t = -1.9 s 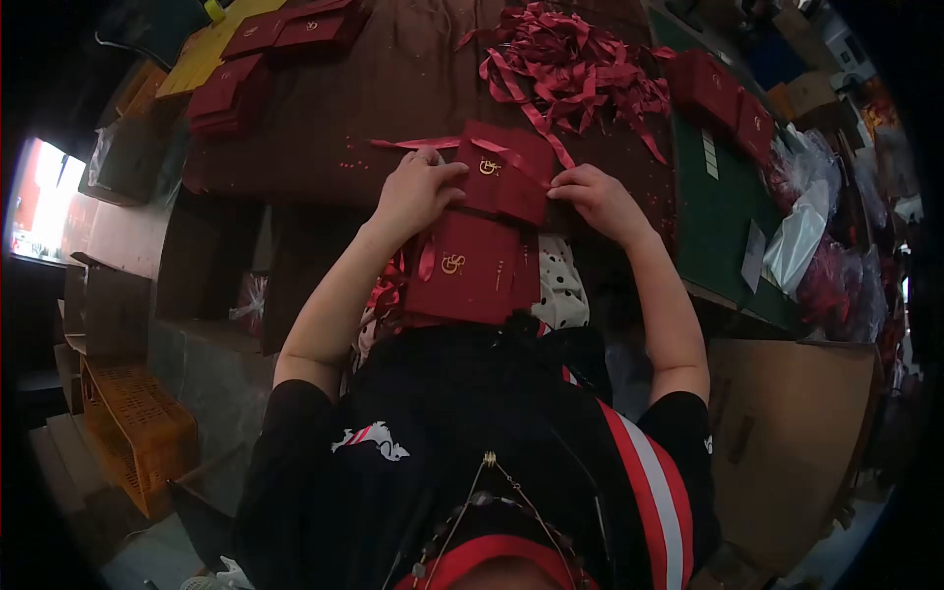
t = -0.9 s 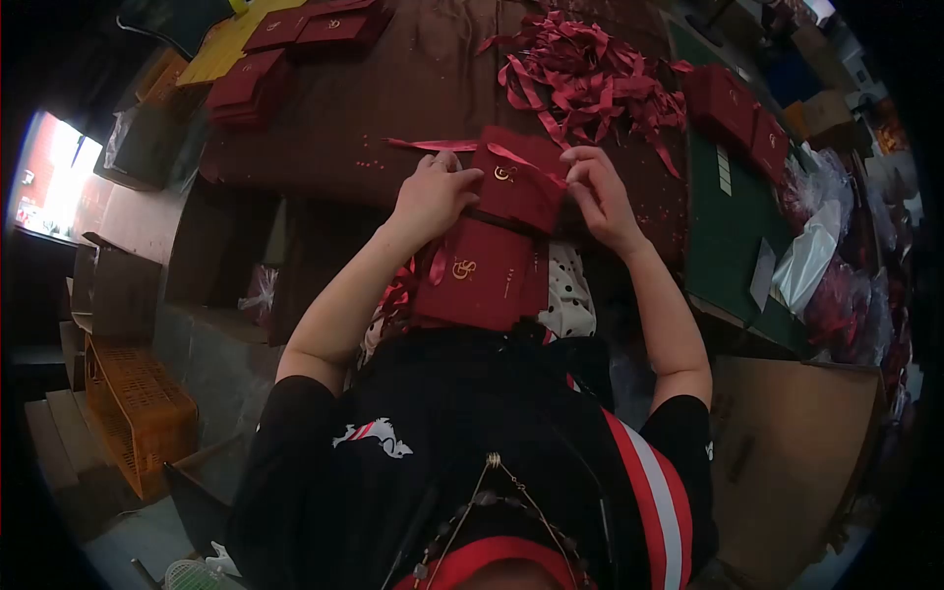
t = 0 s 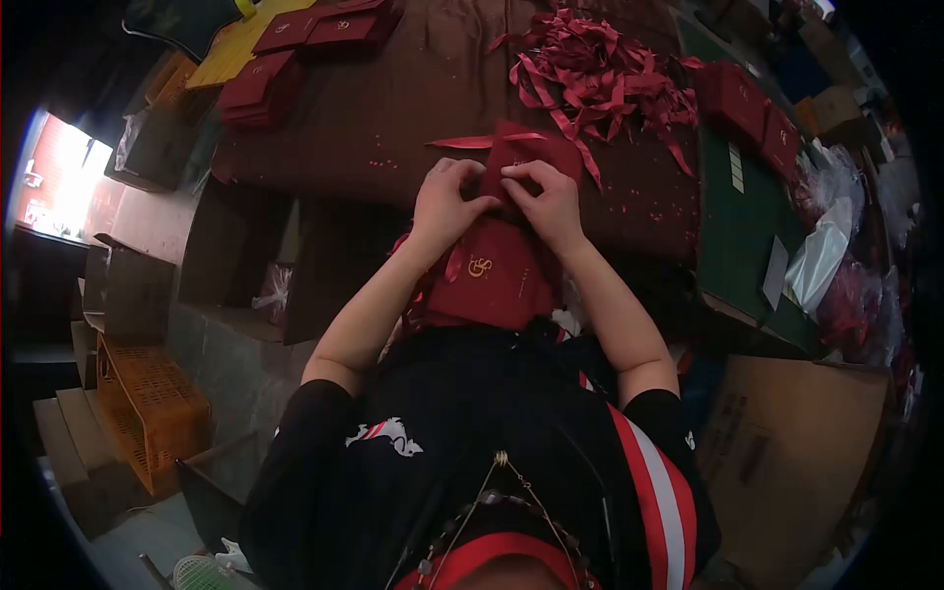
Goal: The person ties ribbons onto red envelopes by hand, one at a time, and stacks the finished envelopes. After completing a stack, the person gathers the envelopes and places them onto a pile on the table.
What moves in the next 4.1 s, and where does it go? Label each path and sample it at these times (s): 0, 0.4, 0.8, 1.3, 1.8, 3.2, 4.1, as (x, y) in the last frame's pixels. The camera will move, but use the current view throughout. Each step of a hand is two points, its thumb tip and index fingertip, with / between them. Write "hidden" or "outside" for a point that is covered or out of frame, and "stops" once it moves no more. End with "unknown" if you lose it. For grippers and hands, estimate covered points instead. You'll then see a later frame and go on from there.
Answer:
red envelope with gold logo: (531, 171) (530, 169) (533, 164) (532, 172) (503, 180) (509, 163) (511, 186)
red satin ribbon: (504, 139) (500, 140) (498, 138) (488, 147) (471, 137) hidden hidden
red satin ribbon: (578, 146) (578, 146) (578, 146) (578, 146) (578, 146) (601, 120) (527, 150)
left hand: (494, 202)/(478, 172) (490, 198)/(479, 179) (488, 199)/(489, 175) (477, 181)/(479, 165) (449, 164)/(451, 161) (464, 94)/(472, 90) (496, 170)/(484, 145)
right hand: (507, 182)/(508, 170) (506, 186)/(508, 179) (503, 187)/(507, 180) (503, 183)/(505, 159) (504, 199)/(508, 166) (600, 141)/(597, 124) (522, 152)/(525, 148)

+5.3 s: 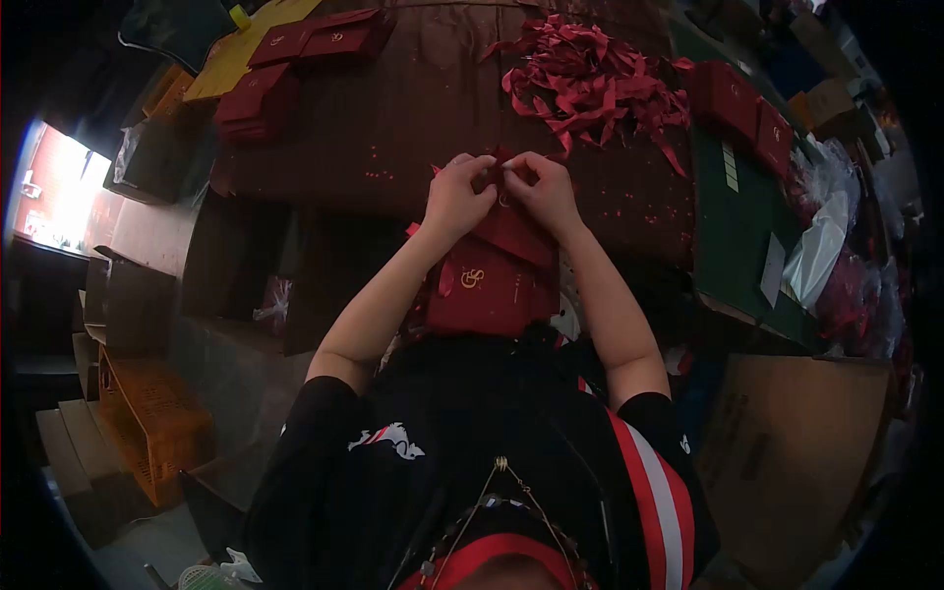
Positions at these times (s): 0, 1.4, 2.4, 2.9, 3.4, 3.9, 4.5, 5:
red envelope with gold logo: (507, 214) (518, 215) (532, 211) (534, 211) (533, 210) (524, 202) (529, 195) (535, 191)
red satin ribbon: hidden (456, 166) (449, 158) (451, 160) (452, 162) (451, 157) (458, 152) (473, 150)
red satin ribbon: (501, 171) (506, 173) (522, 169) (536, 160) (537, 174) (506, 180) (519, 175) (501, 202)
left hand: (491, 186)/(489, 162) (431, 154)/(431, 158) (502, 233)/(492, 199) (502, 234)/(490, 200) (501, 231)/(489, 198) (494, 231)/(474, 202) (482, 219)/(479, 198) (475, 215)/(483, 199)
right hand: (509, 176)/(509, 168) (508, 184)/(524, 161) (544, 137)/(547, 131) (596, 134)/(591, 119) (597, 148)/(588, 142) (518, 196)/(518, 195) (503, 217)/(510, 213) (496, 218)/(503, 209)

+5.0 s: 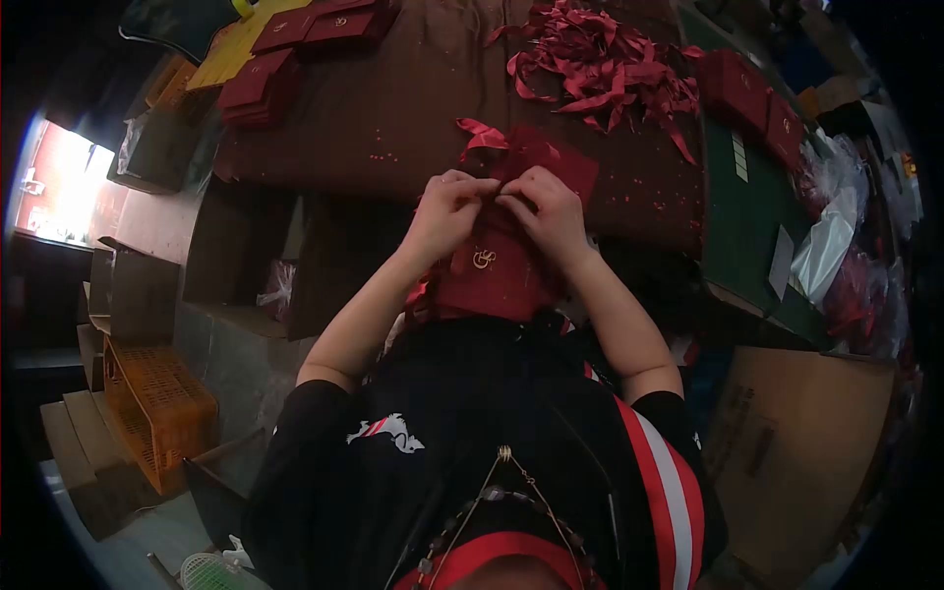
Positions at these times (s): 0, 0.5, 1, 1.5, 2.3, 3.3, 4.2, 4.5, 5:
red envelope with gold logo: (543, 174) (543, 182) (548, 192) (555, 188) (553, 190) (546, 206) (482, 261) stops
red satin ribbon: (479, 131) (476, 129) (482, 135) (483, 132) (482, 135) (497, 138) hidden hidden hidden
red satin ribbon: (507, 184) (528, 149) (530, 183) (539, 154) (535, 156) (465, 192) hidden hidden hidden
stack of red envelopes with ribbons: (493, 270) (493, 270) (493, 270) (493, 270) (493, 270) (489, 271) (475, 274) stops
left hand: (481, 197)/(490, 181) (490, 192)/(497, 185) (481, 192)/(487, 176) (502, 193)/(513, 177) (505, 194)/(509, 187) (458, 292)/(430, 242) (430, 330)/(403, 282) stops
right hand: (503, 201)/(510, 191) (519, 201)/(523, 182) (546, 179)/(546, 172) (543, 175)/(543, 168) (533, 191)/(537, 180) (538, 195)/(566, 154) (458, 258)/(478, 203) (456, 264)/(477, 214) (455, 270)/(475, 210)

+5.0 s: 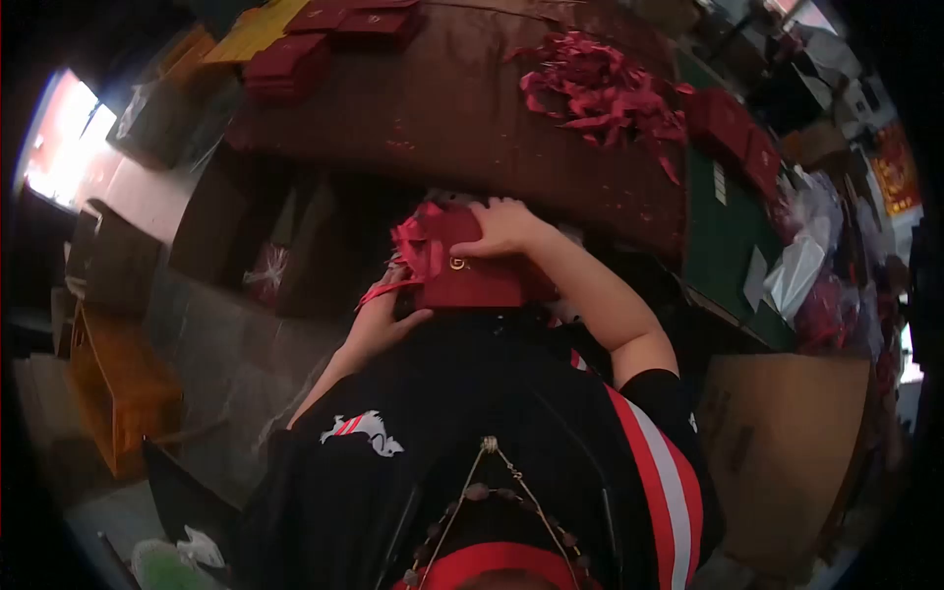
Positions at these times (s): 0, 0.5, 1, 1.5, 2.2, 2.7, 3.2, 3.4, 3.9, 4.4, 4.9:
red envelope with gold logo: (479, 257) (480, 262) (500, 217) hidden hidden hidden hidden hidden hidden hidden hidden
stack of red envelopes with ribbons: (479, 264) (486, 270) (492, 214) (529, 107) (549, 114) (548, 117) (540, 117) (541, 119) (523, 113) (546, 117) (542, 122)
left hand: (429, 316)/(408, 266) (428, 318)/(417, 267) (395, 282)/(365, 231) (537, 181)/(456, 99) (523, 132)/(498, 81) (533, 154)/(516, 80) (530, 141)/(507, 82) (530, 139)/(501, 89) (524, 137)/(495, 81) (534, 142)/(494, 75) (536, 141)/(500, 80)
right hand: (456, 256)/(478, 207) (456, 259)/(487, 215) (494, 193)/(496, 164) (584, 128)/(544, 109) (627, 136)/(621, 120) (643, 88)/(617, 72) (603, 73)/(572, 69) (593, 80)/(570, 73) (494, 116)/(517, 62) (601, 57)/(579, 55) (617, 74)/(577, 67)

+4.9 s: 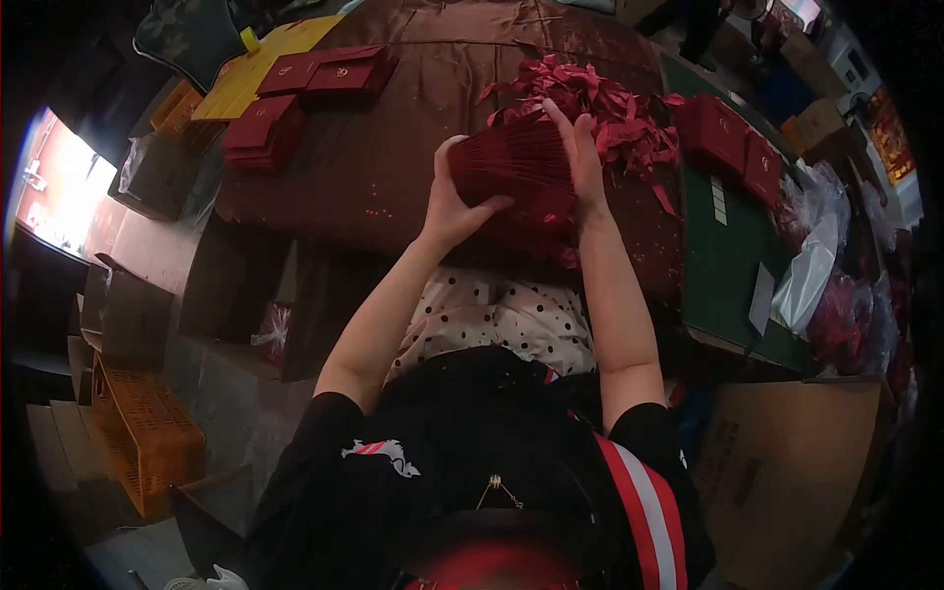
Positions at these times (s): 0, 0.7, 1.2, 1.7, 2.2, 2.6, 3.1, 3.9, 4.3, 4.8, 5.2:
stack of red envelopes with ribbons: (515, 177) (481, 181) (482, 244) (549, 243) (730, 217) (721, 210) (716, 203) (721, 200) stops
left hand: (510, 201)/(464, 138) (480, 169)/(457, 135) (496, 222)/(496, 178) (563, 193)/(547, 152) (514, 228)/(518, 216) (509, 228)/(513, 219) (503, 229)/(510, 220) (500, 229)/(507, 220) (450, 184)/(455, 172) (354, 81)/(335, 63) (359, 53)/(376, 22)
right hand: (589, 113)/(548, 106) (603, 141)/(600, 129) (548, 209)/(520, 197) (596, 249)/(588, 219) (758, 226)/(748, 221) (745, 213)/(735, 210) (741, 201)/(731, 203) (763, 186)/(758, 199) (736, 168)/(734, 162) (569, 206)/(562, 199) (580, 201)/(576, 194)

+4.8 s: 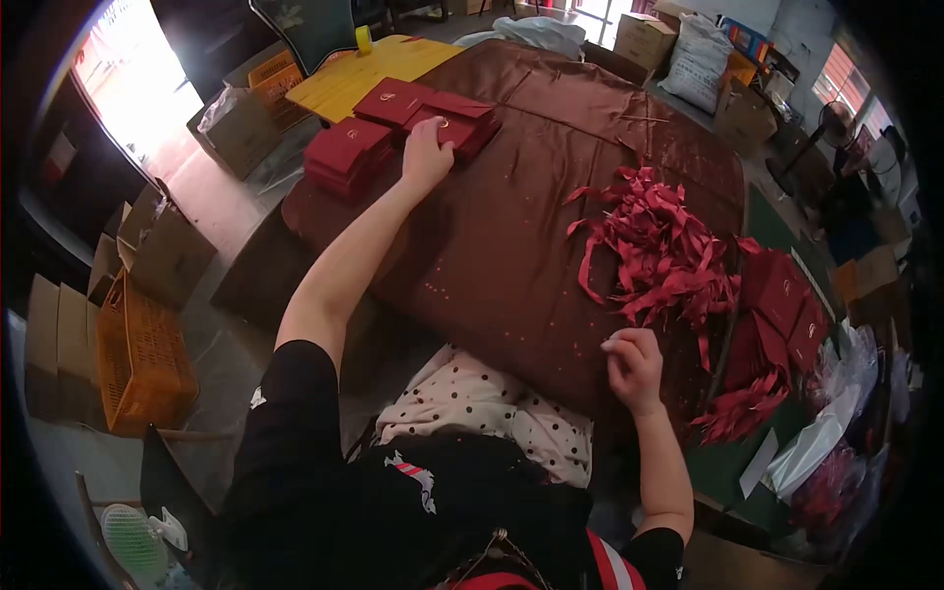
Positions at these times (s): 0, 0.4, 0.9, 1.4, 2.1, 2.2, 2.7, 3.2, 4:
stack of red envelopes without ribbons: (454, 127) (454, 127) (456, 128) (468, 183) (485, 266) (486, 264) (482, 238) (496, 236) (500, 241)
red satin ribbon: (586, 268) (586, 268) (586, 268) (586, 268) (586, 268) (586, 268) (590, 257) (595, 245) (610, 291)
left hand: (453, 142)/(438, 116) (465, 107)/(490, 78) (502, 121)/(528, 104) (476, 183)/(498, 157) (494, 261)/(459, 210) (499, 253)/(448, 216) (468, 232)/(442, 235) (482, 259)/(465, 216) (542, 363)/(554, 333)
right hand: (615, 351)/(611, 346) (627, 345)/(626, 340) (624, 345)/(624, 337) (617, 350)/(616, 342) (537, 340)/(545, 315) (485, 341)/(530, 286) (549, 256)/(530, 215) (602, 275)/(589, 263) (589, 349)/(590, 341)

